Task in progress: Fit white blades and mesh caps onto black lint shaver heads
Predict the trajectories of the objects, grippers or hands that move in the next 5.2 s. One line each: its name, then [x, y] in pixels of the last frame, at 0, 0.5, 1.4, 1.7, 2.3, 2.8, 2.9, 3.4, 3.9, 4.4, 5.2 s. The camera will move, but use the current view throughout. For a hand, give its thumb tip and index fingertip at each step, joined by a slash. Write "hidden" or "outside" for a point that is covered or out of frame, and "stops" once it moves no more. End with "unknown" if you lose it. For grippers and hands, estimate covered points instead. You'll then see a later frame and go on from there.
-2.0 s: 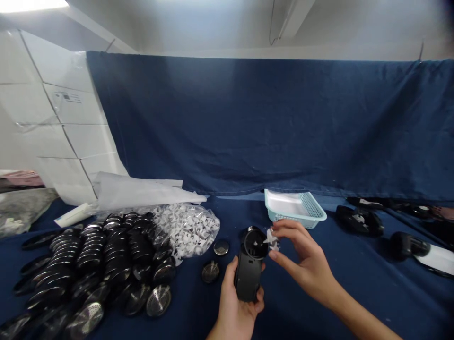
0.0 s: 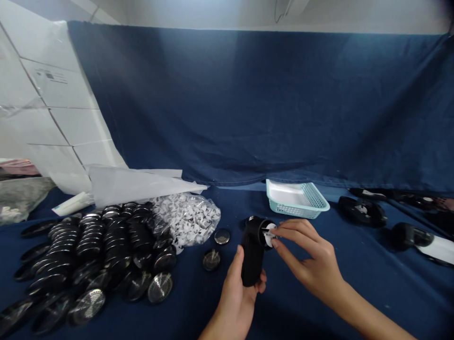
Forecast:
black lint shaver body: [254, 252] [254, 244] [252, 244] [252, 243] [253, 245] [253, 246] [254, 246] [252, 246] [251, 245] [246, 243] [251, 250]
white shaver blade: [270, 235] [276, 233] [275, 231] [273, 232] [273, 233] [273, 233] [273, 234] [271, 234] [269, 233] [262, 229] [261, 232]
left hand: [241, 246]/[255, 256] [253, 255]/[248, 231] [250, 254]/[243, 231] [248, 255]/[241, 233] [250, 255]/[243, 233] [251, 255]/[245, 235] [251, 256]/[246, 235] [249, 254]/[244, 235] [246, 253]/[242, 234] [242, 248]/[238, 233] [242, 247]/[251, 247]
right hand: [279, 242]/[272, 235] [285, 241]/[279, 231] [282, 234]/[277, 238] [283, 239]/[276, 234] [283, 236]/[279, 234] [283, 237]/[278, 238] [283, 237]/[277, 236] [283, 239]/[274, 234] [284, 240]/[273, 228] [281, 243]/[268, 238] [275, 251]/[265, 229]

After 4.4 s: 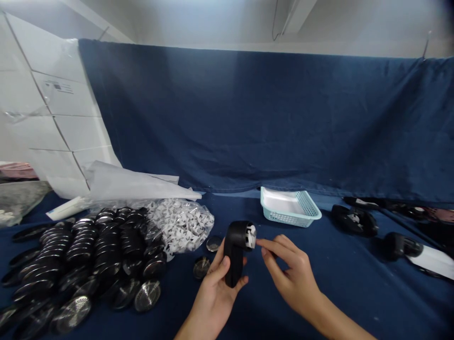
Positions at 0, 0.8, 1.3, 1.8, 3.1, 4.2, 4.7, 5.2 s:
black lint shaver body: [236, 250] [240, 258] [238, 256] [239, 256] [237, 257] [243, 259] [240, 260] [241, 265]
left hand: [230, 255]/[228, 241] [231, 254]/[240, 255] [229, 253]/[236, 254] [231, 253]/[237, 252] [231, 253]/[239, 255] [235, 257]/[242, 256] [230, 256]/[239, 253] [233, 258]/[241, 257]
right hand: [267, 251]/[255, 246] [261, 259]/[252, 237] [264, 254]/[254, 242] [256, 258]/[250, 239] [260, 255]/[249, 241] [254, 259]/[251, 238] [252, 266]/[250, 244] [251, 265]/[251, 241]

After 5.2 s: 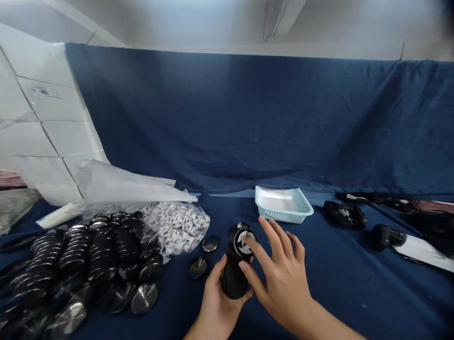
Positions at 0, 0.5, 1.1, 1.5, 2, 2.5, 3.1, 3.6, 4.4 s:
right hand: [244, 262]/[244, 239] [249, 258]/[247, 239] [249, 263]/[244, 248] [247, 269]/[241, 252] [249, 265]/[242, 245] [253, 255]/[248, 241] [248, 272]/[241, 256] [249, 268]/[239, 246] [252, 268]/[245, 255]

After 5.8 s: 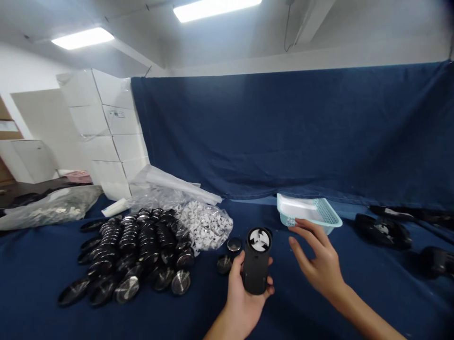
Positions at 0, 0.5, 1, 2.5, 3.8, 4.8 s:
black lint shaver body: [256, 261] [263, 273] [262, 266] [287, 288] [296, 297] [294, 295]
white shaver blade: [259, 241] [268, 250] [265, 244] [297, 260] hidden hidden
black-rimmed metal mesh cap: [224, 264] [224, 264] hidden [324, 256] [316, 272] [312, 269]
left hand: [247, 252]/[262, 256] [248, 255]/[272, 264] [251, 253]/[270, 259] [276, 272]/[295, 280] [288, 282]/[296, 283] [285, 279]/[293, 279]
right hand: [295, 243]/[289, 232] [225, 264]/[223, 256] [261, 264]/[257, 249] [335, 262]/[337, 270] [320, 286]/[328, 268] [315, 284]/[315, 264]

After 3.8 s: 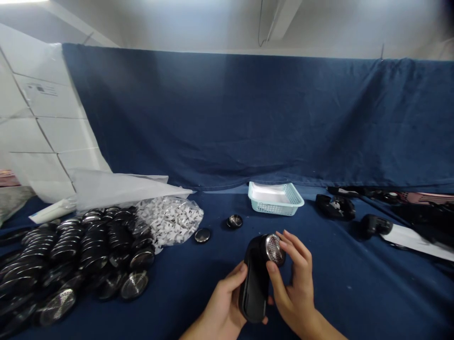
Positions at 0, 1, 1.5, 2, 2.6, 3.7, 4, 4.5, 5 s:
black lint shaver body: [255, 278] [254, 276] [252, 274] [251, 273] [247, 266] [244, 261] [244, 262] [246, 261] [250, 261]
black-rimmed metal mesh cap: [275, 250] [272, 248] [271, 248] [270, 248] [265, 244] [265, 246] [265, 245] [268, 245] [275, 251]
left hand: [248, 265]/[257, 264] [246, 262]/[255, 261] [245, 262]/[253, 259] [246, 263]/[254, 257] [242, 258]/[248, 253] [246, 261]/[243, 246] [244, 255]/[244, 246] [248, 263]/[244, 247] [261, 293]/[246, 241]
right hand: [275, 263]/[281, 244] [271, 262]/[271, 242] [270, 260]/[271, 241] [273, 260]/[269, 241] [270, 260]/[263, 237] [266, 259]/[264, 237] [266, 261]/[263, 237] [267, 257]/[267, 233] [275, 250]/[268, 236]

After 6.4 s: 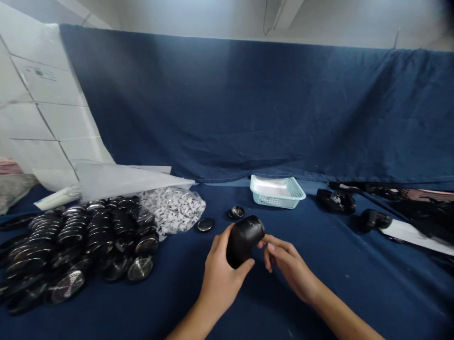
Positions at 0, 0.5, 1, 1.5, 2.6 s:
black lint shaver body: [242, 241] [241, 241] [248, 247] [237, 237] [252, 251]
black-rimmed metal mesh cap: [259, 227] [257, 227] [269, 235] [251, 223] [273, 236]
left hand: [248, 258]/[235, 225] [250, 258]/[235, 227] [258, 271]/[245, 231] [250, 254]/[235, 226] [259, 275]/[249, 231]
right hand: [267, 245]/[256, 242] [268, 247]/[260, 228] [279, 236]/[260, 228] [276, 240]/[258, 230] [278, 242]/[268, 225]

